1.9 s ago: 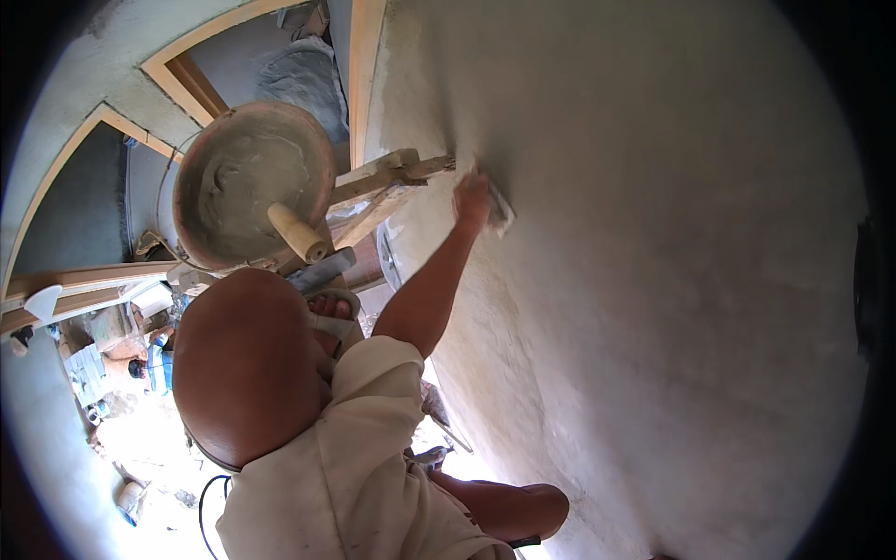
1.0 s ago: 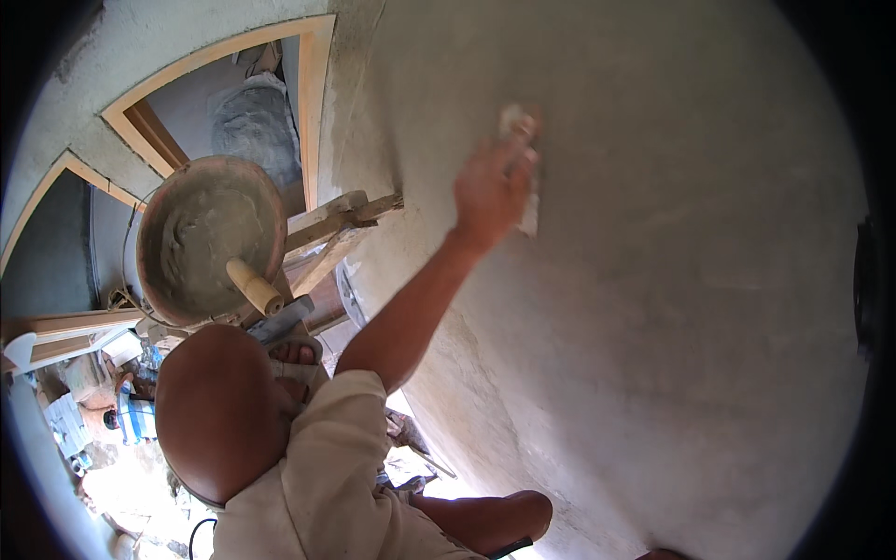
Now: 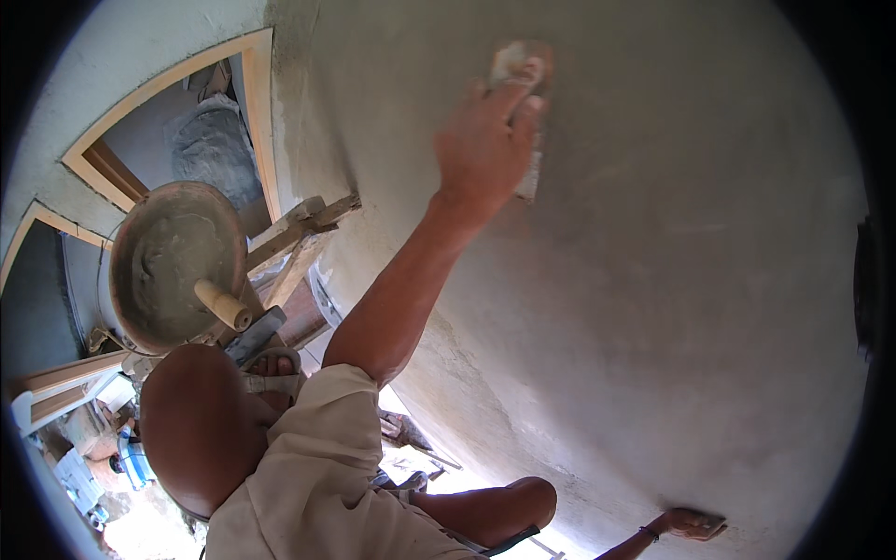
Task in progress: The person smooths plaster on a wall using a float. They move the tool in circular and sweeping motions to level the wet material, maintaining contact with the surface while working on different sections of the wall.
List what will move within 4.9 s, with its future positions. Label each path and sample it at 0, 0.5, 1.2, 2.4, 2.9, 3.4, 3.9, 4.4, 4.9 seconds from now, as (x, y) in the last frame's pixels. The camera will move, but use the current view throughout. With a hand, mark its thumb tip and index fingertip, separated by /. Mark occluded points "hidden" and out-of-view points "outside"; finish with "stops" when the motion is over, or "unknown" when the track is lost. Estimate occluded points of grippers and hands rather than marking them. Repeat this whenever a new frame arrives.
small rectangular plastering float: (522, 119) (503, 154) (591, 94) (445, 136) (440, 163) (438, 219) (388, 170) (400, 120) (415, 111)
left hand: (538, 115)/(539, 84) (511, 143)/(520, 108) (590, 115)/(605, 78) (443, 115)/(431, 97) (436, 148)/(428, 126) (426, 196)/(416, 178) (368, 144)/(359, 136) (393, 88)/(383, 75) (408, 80)/(399, 65)

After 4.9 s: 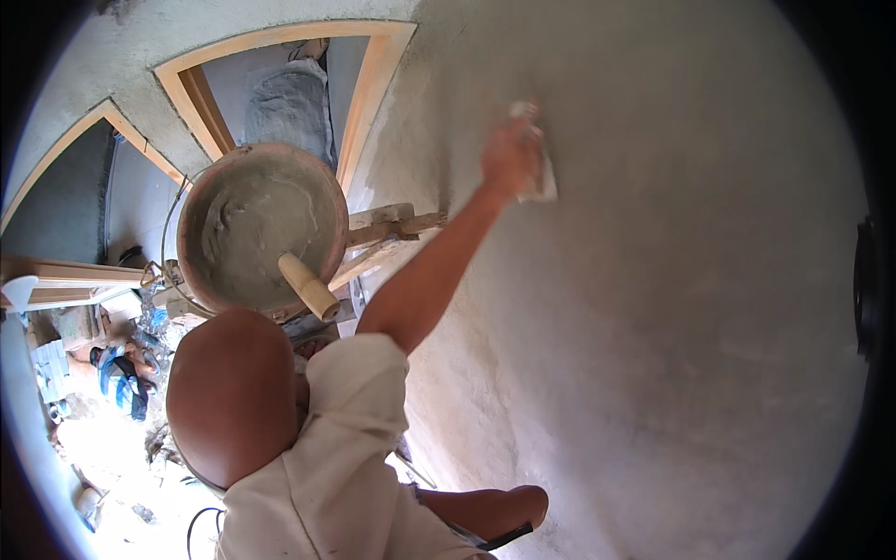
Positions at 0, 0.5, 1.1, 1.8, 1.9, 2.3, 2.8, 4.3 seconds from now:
small rectangular plastering float: (535, 154) (463, 186) (464, 206) (624, 254) (668, 337) (796, 260) hidden hidden
left hand: (539, 121)/(532, 102) (462, 158)/(458, 149) (459, 175)/(452, 167) (634, 251)/(638, 216) (667, 338)/(687, 310) (814, 255)/(830, 222) unknown

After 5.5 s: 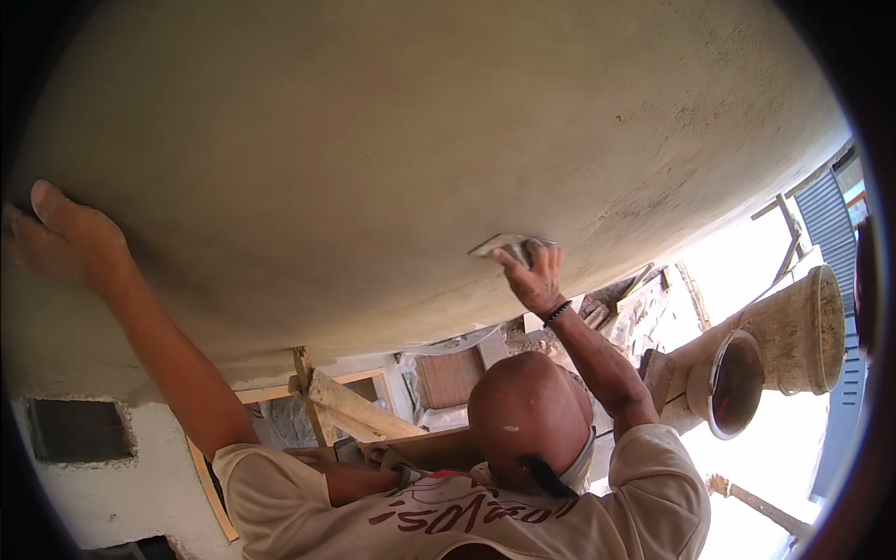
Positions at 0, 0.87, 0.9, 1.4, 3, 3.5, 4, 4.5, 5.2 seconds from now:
small rectangular plastering float: (511, 249) (536, 226) (554, 224) (520, 258) (610, 167) (532, 230) (501, 319) (515, 310) (370, 333)
right hand: (510, 258)/(492, 248) (530, 243)/(530, 225) (542, 236)/(546, 218) (510, 268)/(502, 258) (584, 181)/(599, 161) (520, 246)/(524, 228) (508, 326)/(499, 313) (509, 310)/(500, 317) (512, 340)/(511, 345)

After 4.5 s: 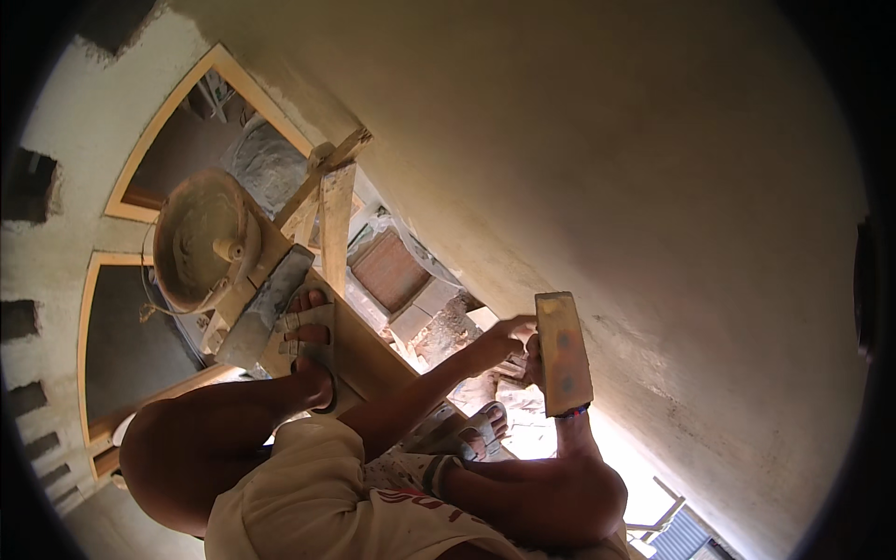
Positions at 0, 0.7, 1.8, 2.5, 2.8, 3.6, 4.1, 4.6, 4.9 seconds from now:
small rectangular plastering float: (563, 353) (475, 221) (559, 231) (480, 200) (464, 176) (515, 167) (517, 196) (490, 157) (405, 128)
left hand: (525, 341)/(540, 309) (480, 215)/(463, 201) (544, 224)/(519, 194) (468, 186)/(452, 174) (452, 161)/(436, 148) (501, 156)/(478, 123) (502, 174)/(478, 148) (468, 138)/(447, 111) (393, 105)/(377, 92)
right hand: (560, 348)/(548, 341) (519, 353)/(511, 353) (521, 373)/(514, 371) (518, 362)/(513, 359) (516, 359)/(512, 357) (510, 357)/(508, 354) stops

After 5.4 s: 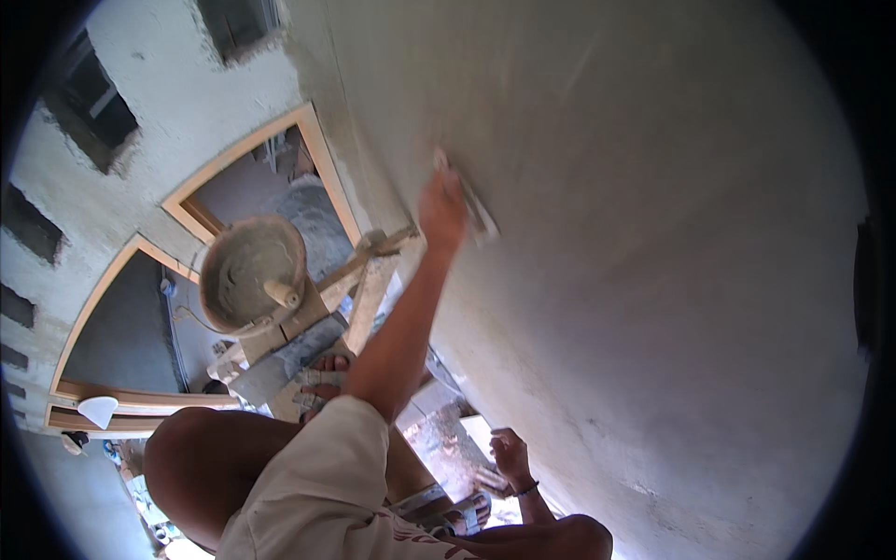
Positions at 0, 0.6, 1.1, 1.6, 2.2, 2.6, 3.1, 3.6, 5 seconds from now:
small rectangular plastering float: (469, 199) (590, 251) (581, 160) (693, 21) outside outside hidden hidden (791, 397)
left hand: (469, 174)/(460, 153) (579, 231)/(586, 189) (587, 149)/(582, 111) (695, 18)/outside outside unknown
right hand: (493, 439)/(492, 435) (495, 439)/(494, 433) (488, 432)/(487, 426) (492, 430)/(492, 424) (513, 433)/(514, 427) (523, 433)/(524, 427) (538, 440)/(537, 435) (534, 453)/(535, 447) (766, 395)/(814, 366)

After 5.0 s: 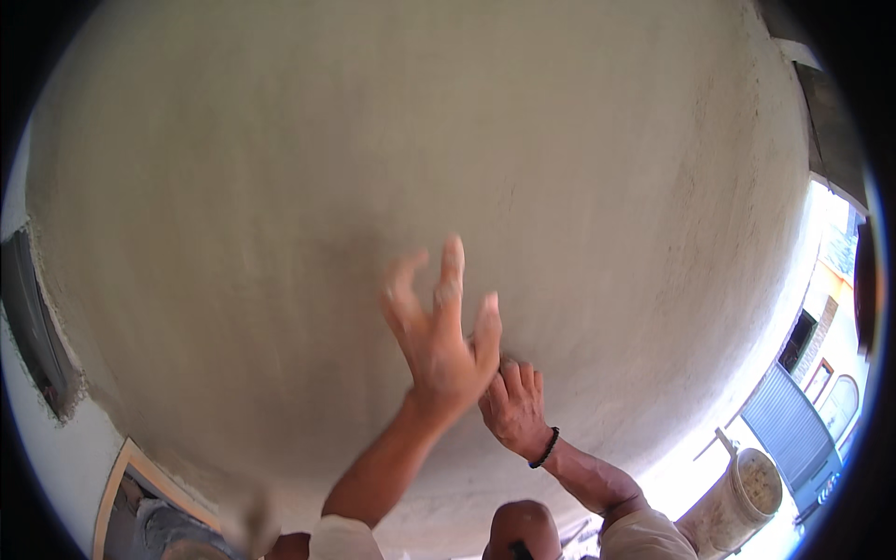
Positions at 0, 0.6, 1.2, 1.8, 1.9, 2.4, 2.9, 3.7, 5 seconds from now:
small rectangular plastering float: (504, 367) (550, 370) (575, 339) (530, 223) (467, 286) (358, 176) (265, 159) (230, 92) (174, 128)
left hand: (479, 307)/(444, 247) (377, 270)/(336, 210) (353, 254)/(308, 212) (374, 262)/(327, 216) (369, 268)/(324, 222) (259, 242)/(212, 225) (216, 251)/(176, 244) (150, 288)/(125, 289) (156, 284)/(133, 280)
right hand: (494, 382)/(495, 346) (537, 379)/(557, 347) (564, 346)/(582, 321) (533, 244)/(529, 200) (492, 302)/(473, 264) (391, 188)/(370, 150) (295, 156)/(266, 135) (230, 85)/(210, 76) (162, 111)/(154, 100)

